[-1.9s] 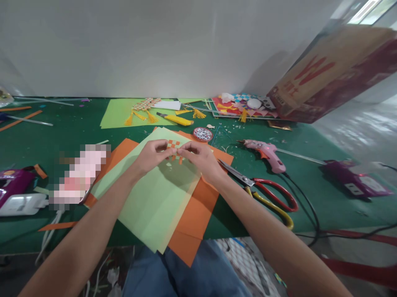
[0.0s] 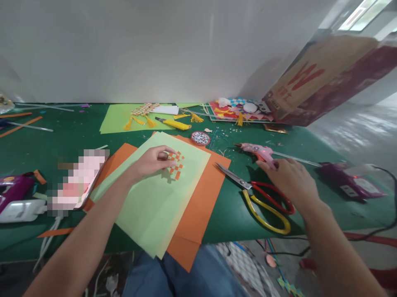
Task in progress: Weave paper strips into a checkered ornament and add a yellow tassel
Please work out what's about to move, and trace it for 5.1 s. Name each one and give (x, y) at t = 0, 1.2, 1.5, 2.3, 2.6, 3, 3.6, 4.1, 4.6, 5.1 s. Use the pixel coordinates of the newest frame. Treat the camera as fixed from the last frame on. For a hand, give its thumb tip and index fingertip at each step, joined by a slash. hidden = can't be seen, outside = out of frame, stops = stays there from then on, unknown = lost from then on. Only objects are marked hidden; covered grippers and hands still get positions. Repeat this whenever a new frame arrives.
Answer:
pink hot glue gun: (261, 153) (208, 163) (208, 163) (208, 163) (210, 165) (212, 166) (221, 163) (253, 159) stops
larger orange-green woven paper piece: (174, 167) (174, 171) (174, 172) (174, 172) (174, 172) (174, 173) (175, 168) (159, 140) stops
small orange-green woven paper piece: (170, 157) (170, 157) (170, 157) (170, 157) (170, 157) (170, 157) (170, 157) (170, 157) (170, 155) (187, 142)
left hand: (178, 164)/(176, 157) (177, 169)/(176, 162) (177, 170)/(177, 163) (176, 170)/(177, 164) (176, 170)/(176, 163) (176, 170)/(176, 163) (178, 165)/(176, 159) (162, 141)/(158, 136) stops
right hand: (259, 162)/(268, 170) (213, 176)/(218, 169) (213, 175)/(217, 171) (214, 176)/(217, 172) (216, 177)/(219, 172) (218, 178)/(221, 173) (223, 175)/(231, 171) (248, 162)/(256, 163) (172, 157)/(174, 155) (187, 141)/(195, 143)

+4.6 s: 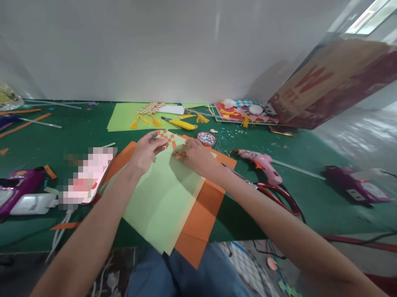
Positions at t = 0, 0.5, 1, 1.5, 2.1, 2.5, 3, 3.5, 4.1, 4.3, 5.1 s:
larger orange-green woven paper piece: (166, 139) (167, 139) (171, 144) (174, 149) (178, 156) (180, 158) (180, 159) (179, 159) stops
small orange-green woven paper piece: (178, 153) (198, 140) (193, 149) (194, 149) (194, 147) (194, 147) (192, 150) (191, 150) stops
left hand: (168, 139)/(163, 134) (170, 140)/(165, 135) (177, 147)/(173, 140) (182, 150)/(177, 146) (186, 153)/(177, 153) (189, 154)/(185, 153) (190, 155)/(186, 158) stops
right hand: (179, 156)/(181, 154) (196, 140)/(203, 142) (196, 152)/(199, 150) (202, 143)/(200, 144) (200, 144)/(202, 144) (196, 146)/(203, 153) (192, 147)/(203, 154) (193, 147)/(204, 154) (192, 147)/(202, 155) (192, 147)/(202, 155) (189, 148)/(200, 156)

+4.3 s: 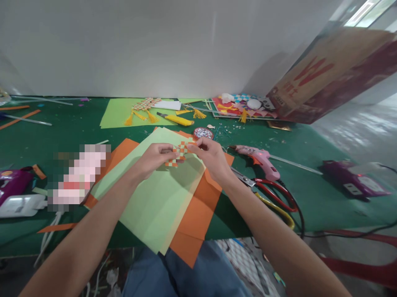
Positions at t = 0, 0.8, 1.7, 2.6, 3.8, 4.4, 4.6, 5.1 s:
right hand: (186, 144)/(197, 151) (183, 145)/(195, 152) (180, 151)/(191, 156) (179, 151)/(197, 155) (181, 147)/(196, 156) (197, 151)/(194, 151) (194, 151)/(194, 151) (189, 152)/(189, 153)

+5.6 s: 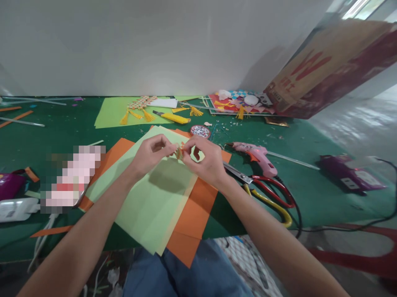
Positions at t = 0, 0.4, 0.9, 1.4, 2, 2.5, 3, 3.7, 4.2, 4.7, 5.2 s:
larger orange-green woven paper piece: (176, 153) (176, 152) (176, 153) (176, 153) (176, 154) (175, 154) (176, 155) (176, 155) (175, 155) (174, 156) (173, 141)
left hand: (180, 146)/(169, 151) (180, 151)/(175, 155) (178, 152)/(174, 156) (178, 152)/(175, 155) (176, 153)/(174, 156) (177, 153)/(174, 156) (176, 155)/(175, 157) (179, 149)/(174, 154) (178, 151)/(171, 153) (178, 152)/(175, 159) (165, 132)/(158, 143)
right hand: (186, 153)/(187, 156) (181, 151)/(182, 156) (180, 151)/(181, 155) (179, 151)/(181, 154) (179, 151)/(181, 154) (180, 152)/(179, 153) (183, 153)/(182, 159) (183, 150)/(183, 157) (183, 149)/(183, 156) (182, 150)/(180, 155) (194, 136)/(195, 142)

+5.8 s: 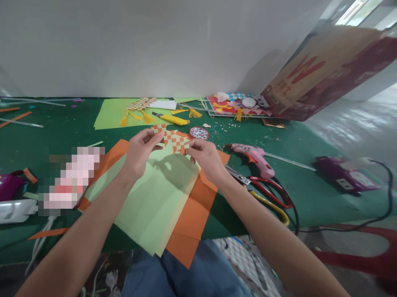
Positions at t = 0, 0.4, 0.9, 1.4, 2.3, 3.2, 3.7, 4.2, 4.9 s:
pink hot glue gun: (255, 155) (255, 155) (255, 155) (255, 155) (255, 151) (215, 157) stops
larger orange-green woven paper piece: (167, 138) (165, 142) (162, 151) (157, 166) (157, 184) (154, 187) stops
small orange-green woven paper piece: (181, 145) (173, 152) hidden hidden hidden hidden hidden hidden hidden
small orange-green woven paper piece: hidden hidden (178, 152) (176, 157) (182, 169) (179, 172) stops
left hand: (165, 132)/(159, 138) (163, 130)/(158, 137) (168, 140)/(164, 139) (174, 157)/(174, 152) (170, 171)/(163, 173) (169, 177)/(167, 179) stops
right hand: (186, 149)/(187, 152) (179, 157)/(177, 158) (175, 154)/(176, 155) (181, 164)/(177, 164) (248, 158)/(260, 163) (222, 172)/(224, 161) (219, 172)/(221, 162) (220, 171)/(222, 164) (223, 173)/(225, 167)

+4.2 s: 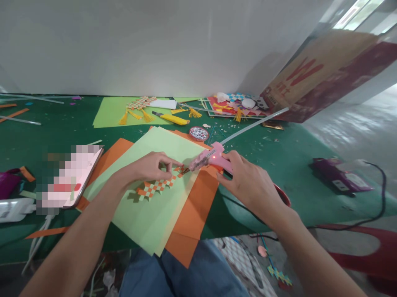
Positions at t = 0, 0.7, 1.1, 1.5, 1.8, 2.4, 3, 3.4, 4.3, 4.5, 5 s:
pink hot glue gun: (213, 156) (215, 157) (214, 158) (210, 157) (208, 158) (218, 155) (256, 151) stops
larger orange-green woven paper piece: (154, 187) (154, 188) (154, 188) (154, 188) (154, 188) (154, 188) (154, 188) (156, 181) (159, 179) (158, 178) (159, 168)
small orange-green woven paper piece: (178, 172) (179, 172) (180, 172) (178, 171) (178, 171) (179, 171) (180, 172) (182, 170) (181, 170) (181, 171) (185, 153)
left hand: (168, 177)/(166, 179) (169, 177)/(166, 179) (169, 177)/(166, 179) (168, 177)/(166, 178) (167, 177)/(166, 178) (169, 177)/(166, 179) (170, 177)/(166, 179) (173, 171)/(168, 174) (175, 164)/(170, 168) (175, 165)/(169, 168) (175, 154)/(168, 158)
right hand: (219, 172)/(221, 164) (222, 173)/(225, 167) (221, 172)/(223, 165) (219, 172)/(220, 165) (218, 174)/(219, 167) (222, 169)/(229, 162) (252, 155)/(262, 155) (203, 158)/(195, 157) (189, 166)/(185, 169) (189, 166)/(186, 169) (192, 152)/(192, 150)

